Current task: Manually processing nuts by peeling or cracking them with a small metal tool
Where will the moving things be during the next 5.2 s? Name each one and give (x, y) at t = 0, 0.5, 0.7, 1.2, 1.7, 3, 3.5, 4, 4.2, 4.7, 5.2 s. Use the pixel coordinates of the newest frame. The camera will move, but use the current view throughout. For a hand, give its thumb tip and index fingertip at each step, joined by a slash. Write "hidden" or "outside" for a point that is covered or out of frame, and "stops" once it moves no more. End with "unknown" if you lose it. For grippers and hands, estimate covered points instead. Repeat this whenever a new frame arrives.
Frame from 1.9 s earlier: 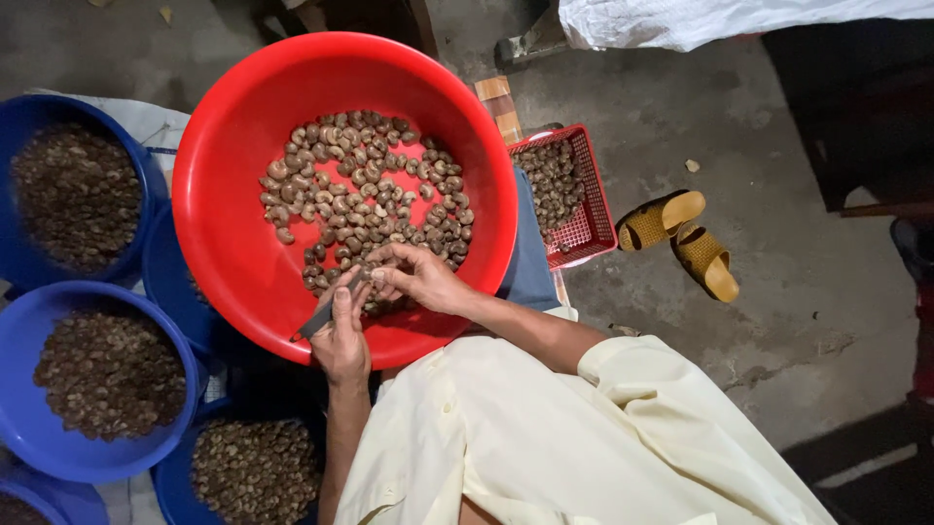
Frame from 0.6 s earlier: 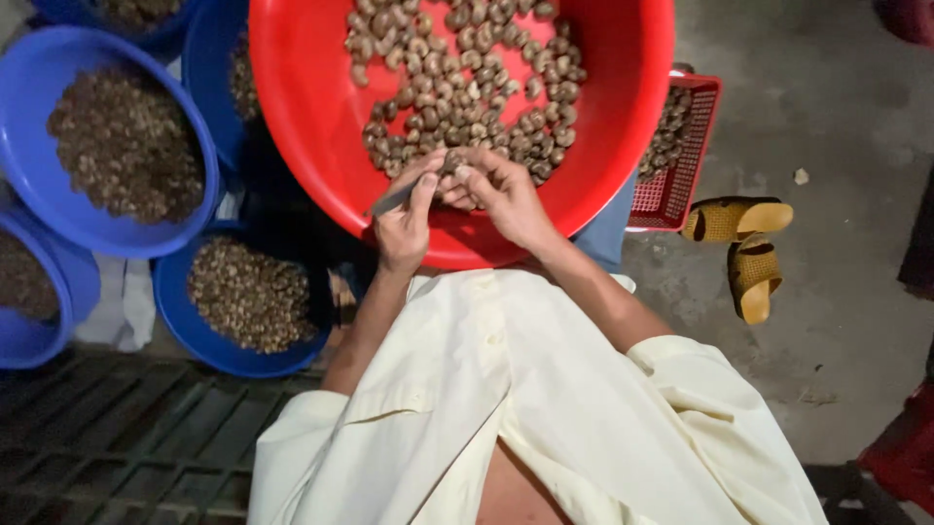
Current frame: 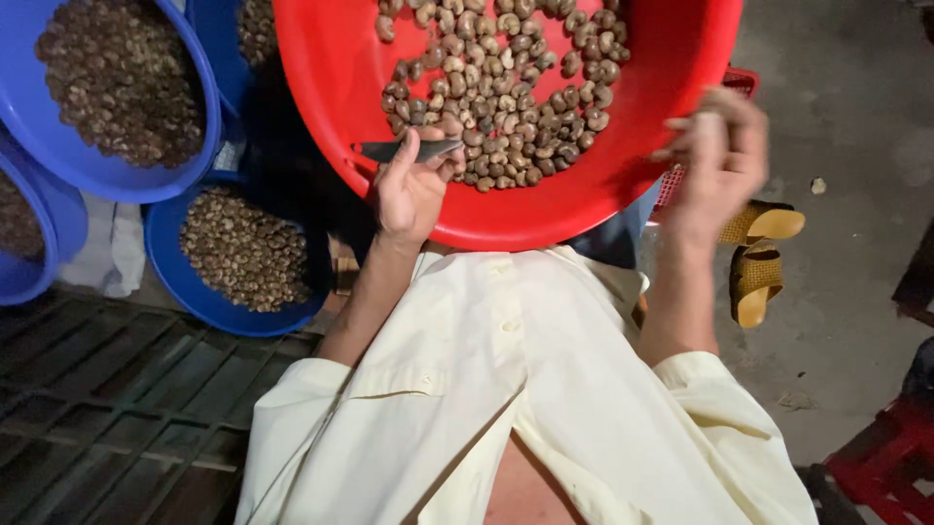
small metal knife: (406, 150) (411, 151) (409, 151) (401, 142) (412, 149) (403, 151) (396, 140) (414, 141) (423, 144) (434, 161) (428, 159)
left hand: (408, 137)/(436, 136) (415, 137)/(444, 150) (415, 135)/(442, 149) (403, 127)/(431, 155) (411, 123)/(445, 162) (401, 134)/(435, 156) (395, 125)/(440, 113) (421, 125)/(456, 109) (444, 134)/(459, 113) (471, 151)/(479, 133) (463, 148)/(476, 129)
right hand: (696, 118)/(707, 95) (720, 138)/(718, 134) (717, 138)/(716, 134) (576, 154)/(587, 125) (470, 183)/(469, 156) (506, 157)/(495, 158) (523, 149)/(519, 137) (519, 159)/(513, 144) (503, 151)/(499, 129) (503, 146)/(503, 112) (493, 153)/(497, 120)

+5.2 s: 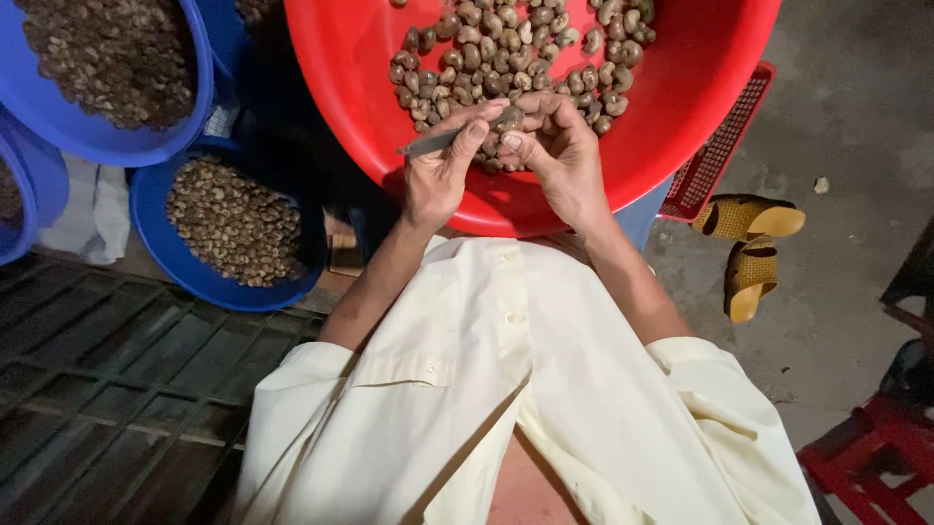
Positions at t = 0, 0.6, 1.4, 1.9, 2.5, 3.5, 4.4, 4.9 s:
brown cashew nut: (509, 120) (517, 123) (516, 121) (556, 115) hidden hidden hidden hidden
right hand: (511, 139)/(518, 103) (508, 142)/(526, 114) (533, 122)/(516, 130) (564, 124)/(555, 111) (786, 120)/(808, 110) (559, 111)/(563, 99) (508, 139)/(514, 105) (500, 148)/(515, 114)

